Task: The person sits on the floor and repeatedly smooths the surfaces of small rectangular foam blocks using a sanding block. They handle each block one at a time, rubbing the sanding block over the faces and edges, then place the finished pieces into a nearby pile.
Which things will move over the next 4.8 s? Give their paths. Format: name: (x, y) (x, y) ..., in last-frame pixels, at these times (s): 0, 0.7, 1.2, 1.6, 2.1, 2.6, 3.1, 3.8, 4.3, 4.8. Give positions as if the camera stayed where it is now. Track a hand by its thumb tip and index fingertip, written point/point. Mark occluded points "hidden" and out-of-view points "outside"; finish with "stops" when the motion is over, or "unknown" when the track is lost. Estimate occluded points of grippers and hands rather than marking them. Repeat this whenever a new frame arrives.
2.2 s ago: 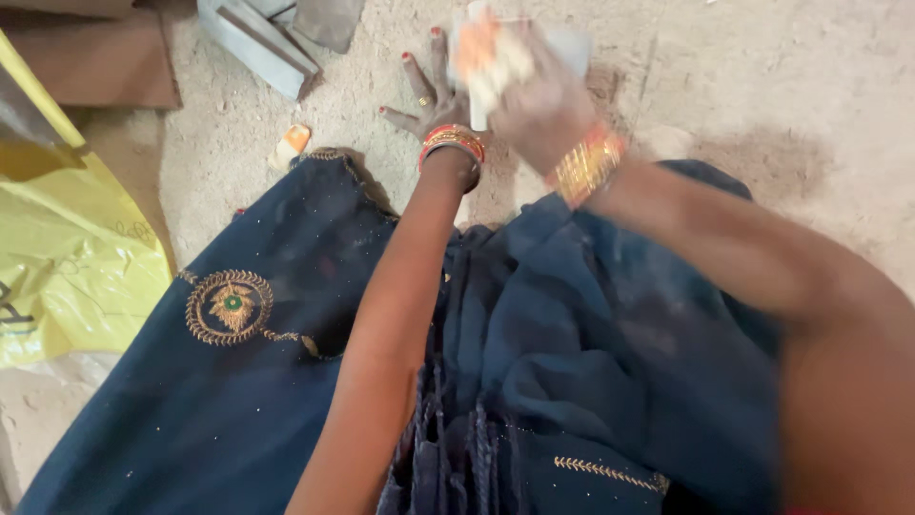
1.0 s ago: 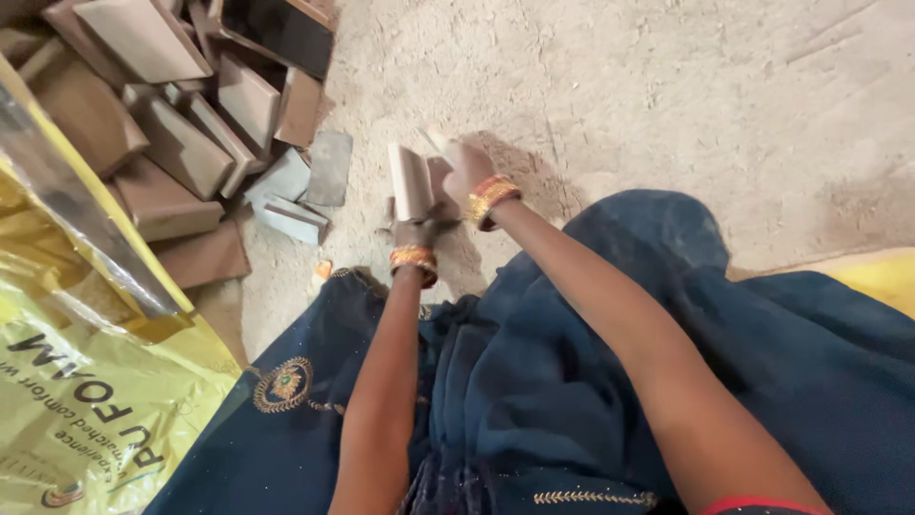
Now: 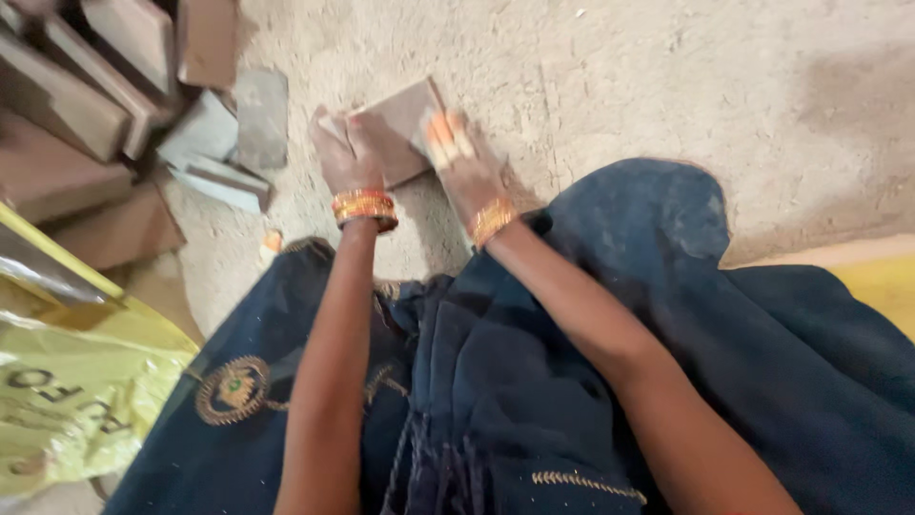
brown T-shaped block: (396, 132) (408, 140) (422, 119) stops
folded grey sandpaper: (433, 134) (466, 94) (463, 157) (461, 167) (438, 166) (480, 143) (481, 122) (464, 154) (483, 126) (510, 120)
left hand: (353, 121)/(322, 108) (360, 116)/(369, 107) (366, 99)/(375, 89) (363, 102)/(372, 92) (351, 93)/(369, 87) (351, 93)/(362, 82) (354, 98)/(363, 90) stops
right hand: (448, 159)/(431, 119) (458, 121)/(467, 113) (444, 162)/(410, 119) (448, 167)/(410, 125) (443, 181)/(421, 138) (483, 179)/(468, 129) (494, 132)/(453, 90) (460, 171)/(444, 128) (485, 151)/(470, 112) (498, 152)/(477, 108)

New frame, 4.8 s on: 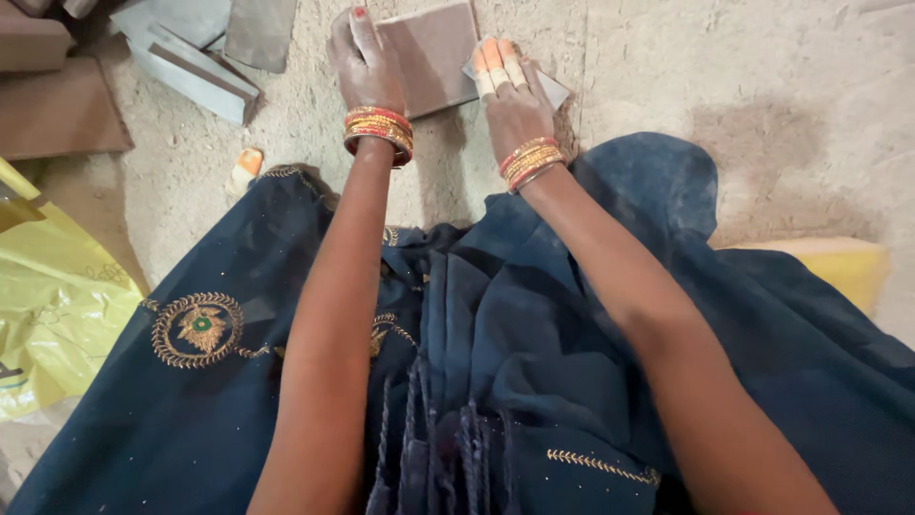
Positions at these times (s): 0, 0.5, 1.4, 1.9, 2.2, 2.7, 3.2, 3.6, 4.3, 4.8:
brown T-shaped block: (429, 60) (426, 63) (430, 55) (421, 61) (432, 61) (438, 72) (438, 72) (438, 72) (419, 59) (410, 65)
folded grey sandpaper: (515, 80) (502, 84) (463, 40) (464, 47) (483, 88) (481, 100) (480, 116) (476, 113) (460, 45) (464, 33)
left hand: (359, 15)/(362, 13) (362, 16)/(367, 20) (392, 1)/outside (381, 15)/(372, 12) (383, 22)/(374, 17) outside outside outside (368, 9)/outside (363, 6)/outside
right hand: (496, 112)/(483, 60) (478, 117)/(475, 91) (473, 14)/outside (471, 33)/outside (482, 108)/(465, 64) (480, 138)/(466, 91) (475, 162)/(472, 114) (471, 152)/(464, 101) (465, 84)/(439, 50) (455, 48)/(427, 12)

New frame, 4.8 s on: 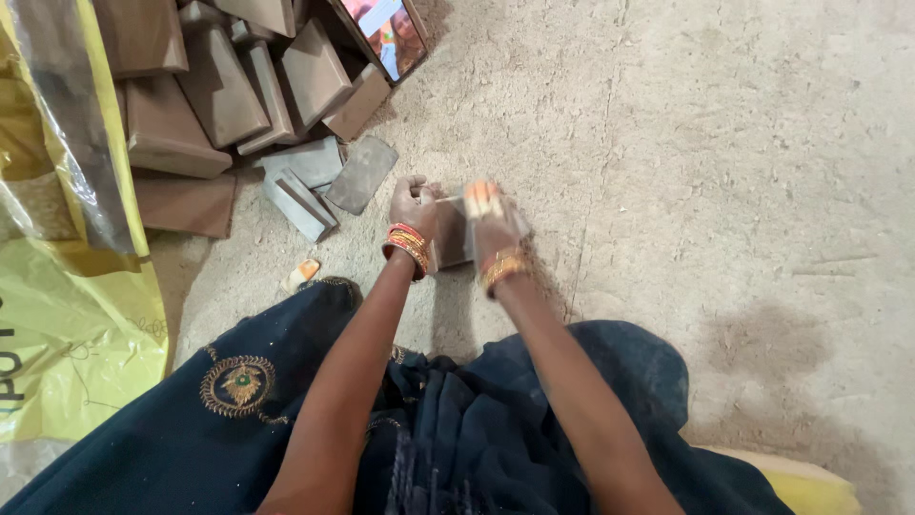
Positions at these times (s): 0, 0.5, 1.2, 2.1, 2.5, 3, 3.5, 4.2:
brown T-shaped block: (450, 229) (453, 228) (473, 216) (466, 218) (484, 208) (469, 243) (472, 248) (464, 253)
folded grey sandpaper: (497, 216) (494, 202) (471, 216) (505, 234) (550, 198) (474, 265) (478, 280) (499, 231)
left hand: (427, 183)/(424, 174) (433, 175)/(431, 179) (430, 166)/(429, 171) (443, 197)/(438, 182) (459, 216)/(481, 187) (460, 296)/(425, 211) (452, 293)/(422, 219) (452, 295)/(421, 217)
right hand: (488, 224)/(472, 196) (485, 207)/(465, 166) (446, 221)/(439, 185) (496, 257)/(501, 228) (552, 225)/(557, 198) (479, 310)/(463, 259) (476, 309)/(462, 266) (513, 258)/(496, 214)

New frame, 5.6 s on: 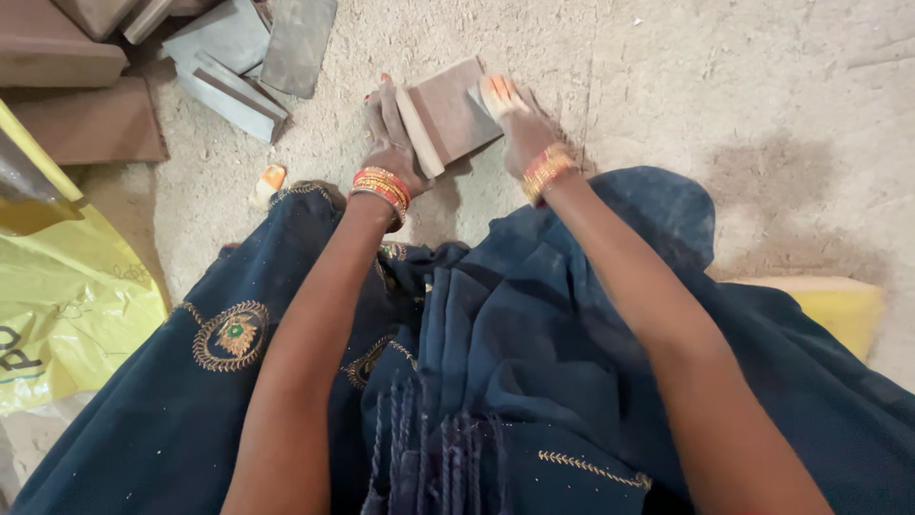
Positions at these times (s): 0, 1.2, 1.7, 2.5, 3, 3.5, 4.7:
brown T-shaped block: (445, 117) (440, 97) (441, 94) (424, 111) (440, 103) (415, 96) (443, 102)
folded grey sandpaper: (493, 100) (491, 126) (482, 143) (440, 90) (496, 103) (427, 104) (493, 80)
left hand: (435, 182)/(403, 141) (426, 166)/(384, 92) (427, 166)/(388, 101) (436, 170)/(393, 97) (443, 150)/(385, 79) (430, 139)/(353, 56) (460, 148)/(420, 85)
right hand: (518, 135)/(490, 84) (476, 173)/(486, 149) (481, 162)/(467, 118) (454, 89)/(433, 43) (500, 142)/(498, 81) (432, 128)/(419, 87) (504, 116)/(498, 100)

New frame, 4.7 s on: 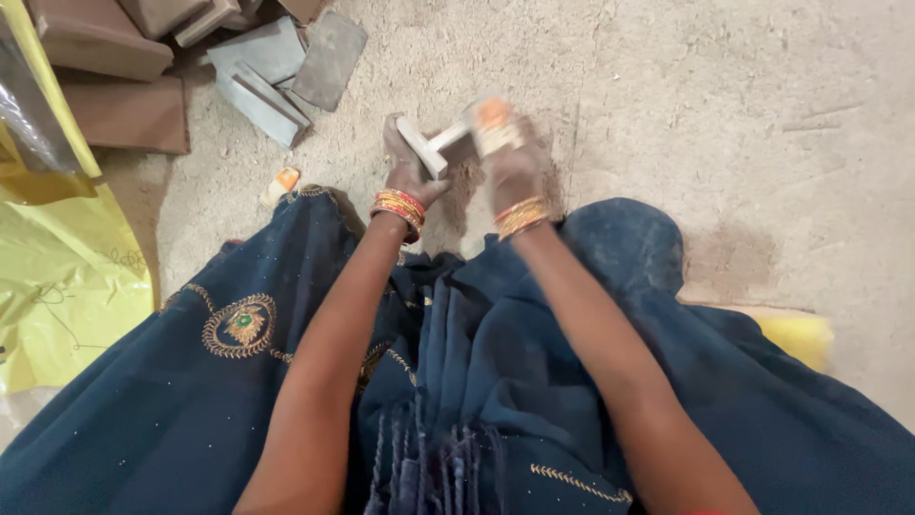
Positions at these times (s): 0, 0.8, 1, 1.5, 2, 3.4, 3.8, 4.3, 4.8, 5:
brown T-shaped block: (442, 140) (451, 150) (461, 154) (474, 148) (442, 127) (488, 103) (455, 113) (480, 107) (483, 107) (464, 109)
folded grey sandpaper: (489, 124) (513, 147) (451, 185) (468, 185) (454, 110) (453, 108) (450, 89) (452, 103) (457, 103) (452, 96)
left hand: (454, 182)/(422, 124) (447, 179)/(432, 122) (464, 149)/(458, 143) (475, 150)/(475, 131) (447, 167)/(414, 105) (475, 136)/(438, 96) (473, 139)/(421, 90) (466, 151)/(425, 98) (471, 148)/(429, 96) (471, 140)/(420, 91)
right hand: (496, 156)/(492, 142) (525, 183)/(521, 161) (461, 222)/(443, 186) (472, 219)/(469, 218) (465, 114)/(464, 105) (475, 135)/(452, 113) (455, 102)/(448, 87) (449, 112)/(447, 108) (471, 128)/(469, 123) (453, 108)/(443, 84)

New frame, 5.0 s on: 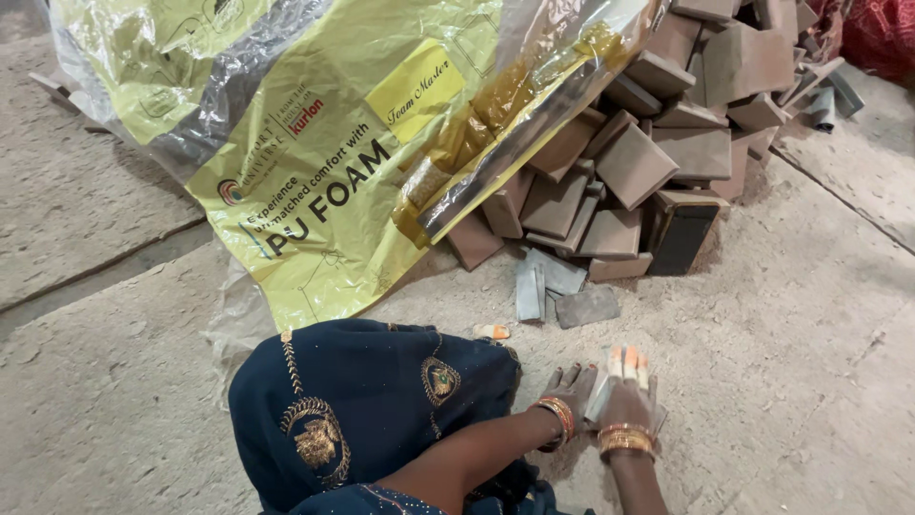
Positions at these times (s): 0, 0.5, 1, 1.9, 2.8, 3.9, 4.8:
brown T-shaped block: (618, 405) (617, 406) (600, 423) (587, 414) (591, 412) (573, 397) (586, 412)
folded grey sandpaper: (616, 389) (614, 387) (600, 403) (571, 411) (570, 405) (562, 403) (576, 394)
left hand: (604, 429)/(596, 365) (597, 428)/(596, 363) (553, 424)/(569, 390) (528, 435)/(552, 391) (554, 416)/(562, 374) (558, 330)/(567, 328) (560, 352)/(562, 347)
right hand: (610, 396)/(615, 376) (610, 386)/(608, 362) (575, 401)/(585, 364) (570, 439)/(587, 382) (581, 419)/(594, 372) (545, 406)/(551, 426) (556, 400)/(572, 370)

